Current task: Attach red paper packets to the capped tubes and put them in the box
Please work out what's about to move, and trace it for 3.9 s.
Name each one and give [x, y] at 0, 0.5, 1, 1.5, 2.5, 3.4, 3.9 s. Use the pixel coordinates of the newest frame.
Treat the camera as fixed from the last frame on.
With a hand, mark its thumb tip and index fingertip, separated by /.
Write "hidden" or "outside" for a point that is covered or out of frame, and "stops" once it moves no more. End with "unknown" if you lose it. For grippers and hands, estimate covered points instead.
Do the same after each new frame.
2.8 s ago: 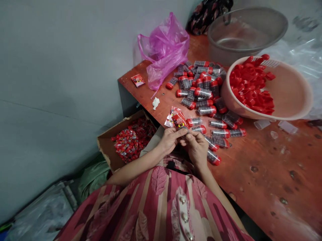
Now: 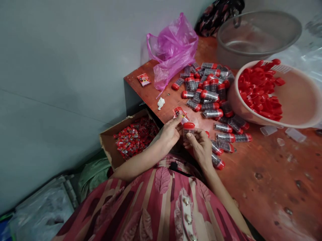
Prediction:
clear tube with red cap: [189, 131] [189, 131] [188, 132] [186, 133] [184, 131] [178, 134] hidden
red paper packet: [181, 115] [185, 116] [186, 116] [184, 117] [179, 117] [174, 123] hidden
left hand: [182, 114]/[181, 118] [187, 117]/[185, 120] [192, 123]/[191, 125] [191, 125]/[191, 124] [184, 123]/[187, 125] [180, 132]/[180, 133] [178, 123]/[176, 114]
right hand: [189, 134]/[190, 131] [189, 134]/[190, 131] [190, 133]/[189, 132] [188, 135]/[188, 133] [187, 136]/[188, 129] [179, 135]/[184, 133] [191, 129]/[191, 129]

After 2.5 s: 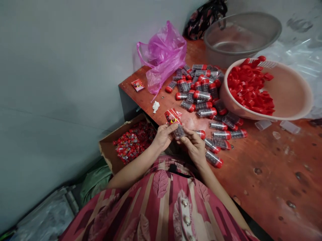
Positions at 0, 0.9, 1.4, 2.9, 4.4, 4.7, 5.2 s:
red paper packet: [173, 118] [168, 125] hidden hidden hidden hidden hidden
clear tube with red cap: [199, 134] [199, 134] [199, 134] [190, 125] [184, 133] [184, 133] [182, 131]
red paper packet: hidden [174, 118] [174, 118] [170, 121] [181, 118] [181, 118] [178, 116]
left hand: [178, 124]/[181, 126] [175, 134]/[175, 135] [172, 125]/[171, 116] [171, 119]/[169, 123] [186, 126]/[186, 127] stops
right hand: [181, 137]/[183, 130] [174, 136]/[179, 134] [185, 130]/[185, 130] [190, 124]/[196, 118] [182, 134]/[184, 135] [182, 133]/[184, 133] [184, 136]/[187, 134]

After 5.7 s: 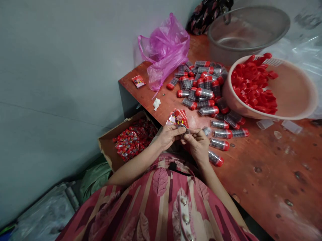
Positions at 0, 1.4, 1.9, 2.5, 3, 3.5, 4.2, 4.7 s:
clear tube with red cap: [216, 159] [216, 159] [216, 159] [213, 150] [210, 142] [207, 143] [183, 136] [185, 139]
red paper packet: hidden [188, 115] [182, 121] [178, 124] [175, 123] [174, 122] [183, 121] [185, 121]
left hand: [186, 129]/[186, 133] [184, 122]/[186, 114] [174, 121]/[172, 127] [178, 122]/[174, 126] [174, 120]/[173, 122] [174, 120]/[174, 122] [184, 123]/[184, 124] [189, 127]/[189, 131]
right hand: [186, 135]/[190, 132] [190, 118]/[194, 111] [179, 117]/[183, 112] [206, 150]/[216, 151] [208, 145]/[219, 138] [205, 144]/[209, 137] [186, 138]/[195, 129] [188, 136]/[195, 128]

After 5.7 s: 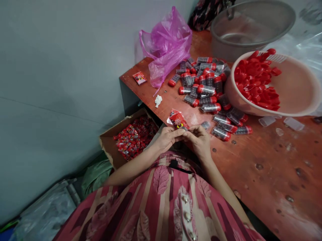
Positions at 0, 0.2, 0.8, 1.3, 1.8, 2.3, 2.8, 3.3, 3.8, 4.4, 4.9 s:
clear tube with red cap: [183, 132] [143, 120] hidden hidden hidden hidden hidden hidden hidden hidden hidden
red paper packet: [179, 121] [135, 122] hidden hidden hidden hidden hidden hidden hidden hidden hidden
clear tube with red cap: [204, 126] [204, 126] [204, 126] [204, 126] [204, 126] [204, 126] [203, 125] [189, 131] [192, 129] stops
red paper packet: hidden [179, 121] [179, 121] [179, 121] [185, 117] [185, 124] [179, 119] [183, 117] [189, 114] stops
left hand: [185, 131]/[185, 132] [144, 122]/[156, 120] [199, 128]/[201, 119] [179, 120]/[180, 113] [185, 121]/[186, 115] [185, 121]/[184, 124] [181, 113]/[179, 117] [184, 112]/[182, 115] [194, 121]/[191, 123] [194, 123]/[192, 128] [195, 123]/[192, 130]
right hand: [184, 133]/[189, 131] [189, 130]/[192, 128] [218, 129]/[217, 131] [202, 129]/[201, 129] [189, 119]/[193, 112] [206, 123]/[200, 116] [202, 130]/[200, 126] [189, 135]/[188, 134] [191, 133]/[192, 132] [191, 131]/[190, 133] [193, 130]/[191, 134]

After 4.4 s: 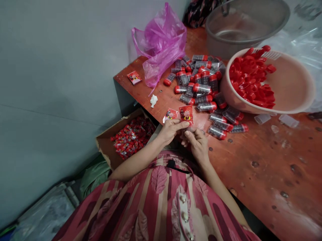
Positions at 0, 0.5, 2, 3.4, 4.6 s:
clear tube with red cap: [188, 132] [187, 132] [180, 128] [186, 133] hidden
red paper packet: [186, 115] [186, 115] [178, 113] [184, 120] hidden
red paper packet: [171, 116] [171, 116] [171, 116] [171, 116] [179, 113]
left hand: [190, 123]/[188, 128] [190, 124]/[188, 130] [184, 119]/[182, 122] [188, 127]/[186, 133] [176, 119]/[178, 114]
right hand: [187, 132]/[186, 133] [189, 130]/[188, 134] [187, 132]/[191, 125] [186, 132]/[193, 130] [182, 116]/[185, 110]

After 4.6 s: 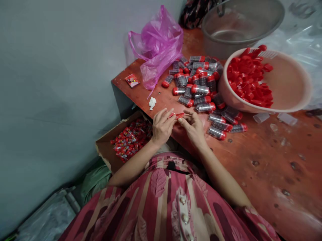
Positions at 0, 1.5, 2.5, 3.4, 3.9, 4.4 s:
clear tube with red cap: [217, 133] [200, 133] [189, 131] [189, 136] [185, 137] [140, 125]
red paper packet: [177, 116] [174, 120] [185, 117] [187, 124] [181, 124] [134, 127]
left hand: [175, 121]/[177, 117] [176, 118]/[177, 119] [190, 123]/[187, 127] [191, 133]/[189, 140] [187, 133]/[186, 137] [144, 128]/[155, 124]
right hand: [180, 118]/[184, 113] [197, 136]/[198, 133] [185, 135]/[189, 135] [184, 139]/[189, 140] [185, 139]/[190, 135] [181, 134]/[183, 134]

